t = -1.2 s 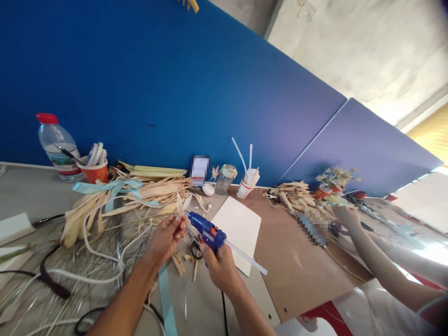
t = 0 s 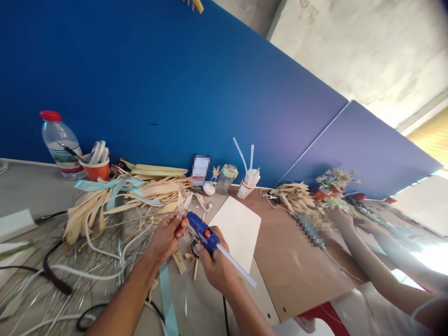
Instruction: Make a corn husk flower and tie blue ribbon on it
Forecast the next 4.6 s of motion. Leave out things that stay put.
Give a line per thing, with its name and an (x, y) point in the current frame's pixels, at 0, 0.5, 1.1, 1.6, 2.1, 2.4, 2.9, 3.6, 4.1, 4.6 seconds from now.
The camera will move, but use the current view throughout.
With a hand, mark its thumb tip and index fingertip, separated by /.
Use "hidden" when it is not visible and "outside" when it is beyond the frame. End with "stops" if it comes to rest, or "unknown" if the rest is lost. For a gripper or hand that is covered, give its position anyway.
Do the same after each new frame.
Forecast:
blue hot glue gun: (204, 232) (202, 233) (205, 235) (237, 231) (230, 230) (236, 228) stops
corn husk flower: (183, 206) (183, 206) (184, 206) (185, 207) (183, 207) (185, 207) (185, 207) (186, 208) (191, 210) (197, 215)
left hand: (185, 215)/(183, 220) (184, 215)/(182, 220) (185, 215)/(184, 218) (185, 216)/(186, 219) (185, 217)/(185, 218) (186, 217)/(186, 220) (187, 216)/(185, 217) (189, 217)/(186, 218) (190, 219)/(190, 219) (193, 223)/(195, 221)
right hand: (202, 246)/(200, 243) (201, 245)/(200, 245) (202, 248)/(201, 243) (241, 226)/(232, 236) (234, 230)/(238, 252) (213, 229)/(207, 223) (191, 221)/(183, 214) (189, 227)/(183, 213) (202, 221)/(194, 216) (212, 210)/(202, 217)

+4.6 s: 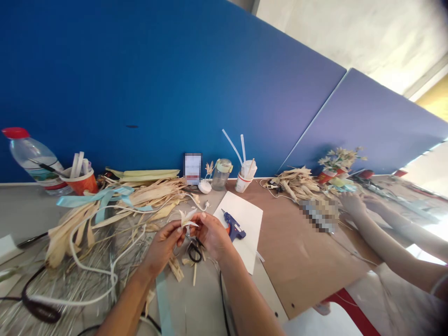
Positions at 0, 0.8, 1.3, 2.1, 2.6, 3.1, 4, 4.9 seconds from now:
corn husk flower: (187, 220) (192, 226) (191, 230) (192, 237) (189, 226) (184, 221) (183, 221) (178, 222)
left hand: (184, 229)/(187, 225) (192, 235)/(195, 234) (190, 234)/(191, 238) (190, 239)/(192, 242) (187, 232)/(188, 234) (184, 228)/(186, 225) (184, 229)/(185, 225) (180, 225)/(179, 222)
right hand: (201, 214)/(192, 221) (196, 219)/(198, 225) (194, 223)/(195, 228) (191, 229)/(196, 230) (197, 212)/(194, 224) (193, 218)/(194, 227) (189, 217)/(189, 230) (178, 236)/(186, 242)

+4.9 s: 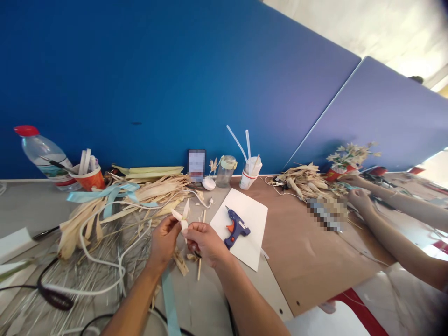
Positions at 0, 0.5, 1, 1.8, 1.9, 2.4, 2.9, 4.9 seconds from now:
corn husk flower: (183, 218) (182, 219) (182, 219) (177, 212) (175, 212) (164, 206) (160, 211) (158, 225)
flat corn husk piece: (181, 264) (181, 264) (181, 264) (181, 264) (181, 264) (181, 264) (177, 265) (175, 219)
left hand: (184, 221)/(183, 218) (185, 223)/(185, 217) (185, 222)/(186, 220) (181, 219)/(180, 221) (181, 220)/(183, 217) (169, 213)/(171, 212) (170, 215)/(171, 213) (177, 215)/(173, 226)
right hand: (183, 232)/(190, 238) (182, 231)/(189, 237) (182, 231)/(188, 238) (197, 215)/(197, 224) (196, 216)/(195, 223) (205, 212)/(203, 214) (179, 249)/(185, 250) (201, 216)/(200, 222)

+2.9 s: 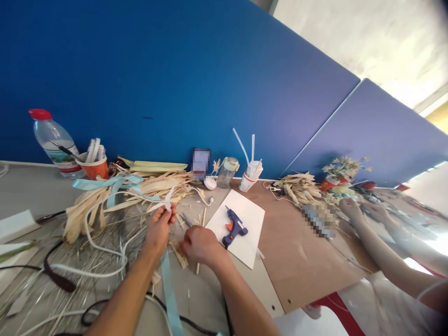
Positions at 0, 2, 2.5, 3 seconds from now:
corn husk flower: (165, 203) (163, 217) stops
black-handled scissors: (188, 223) (188, 223) (197, 237) (196, 233)
flat corn husk piece: (180, 256) (185, 211) stops
left hand: (176, 208)/(175, 207) (182, 208)/(176, 219) unknown
right hand: (181, 242)/(186, 244) (204, 212)/(203, 217) (200, 243)/(202, 234) (201, 241)/(201, 236)

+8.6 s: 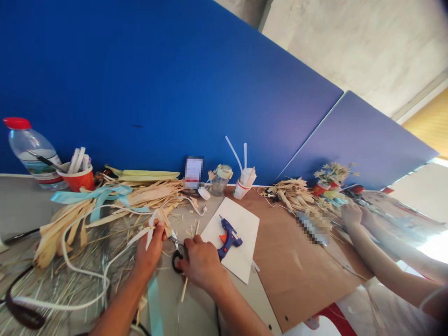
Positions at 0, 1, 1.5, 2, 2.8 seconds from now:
black-handled scissors: (177, 253) (199, 240) (180, 254) (175, 260) (175, 262)
right hand: (180, 260)/(186, 248) (192, 239)/(194, 228) (176, 261)/(174, 248) (170, 266)/(170, 256) (169, 268)/(167, 259)

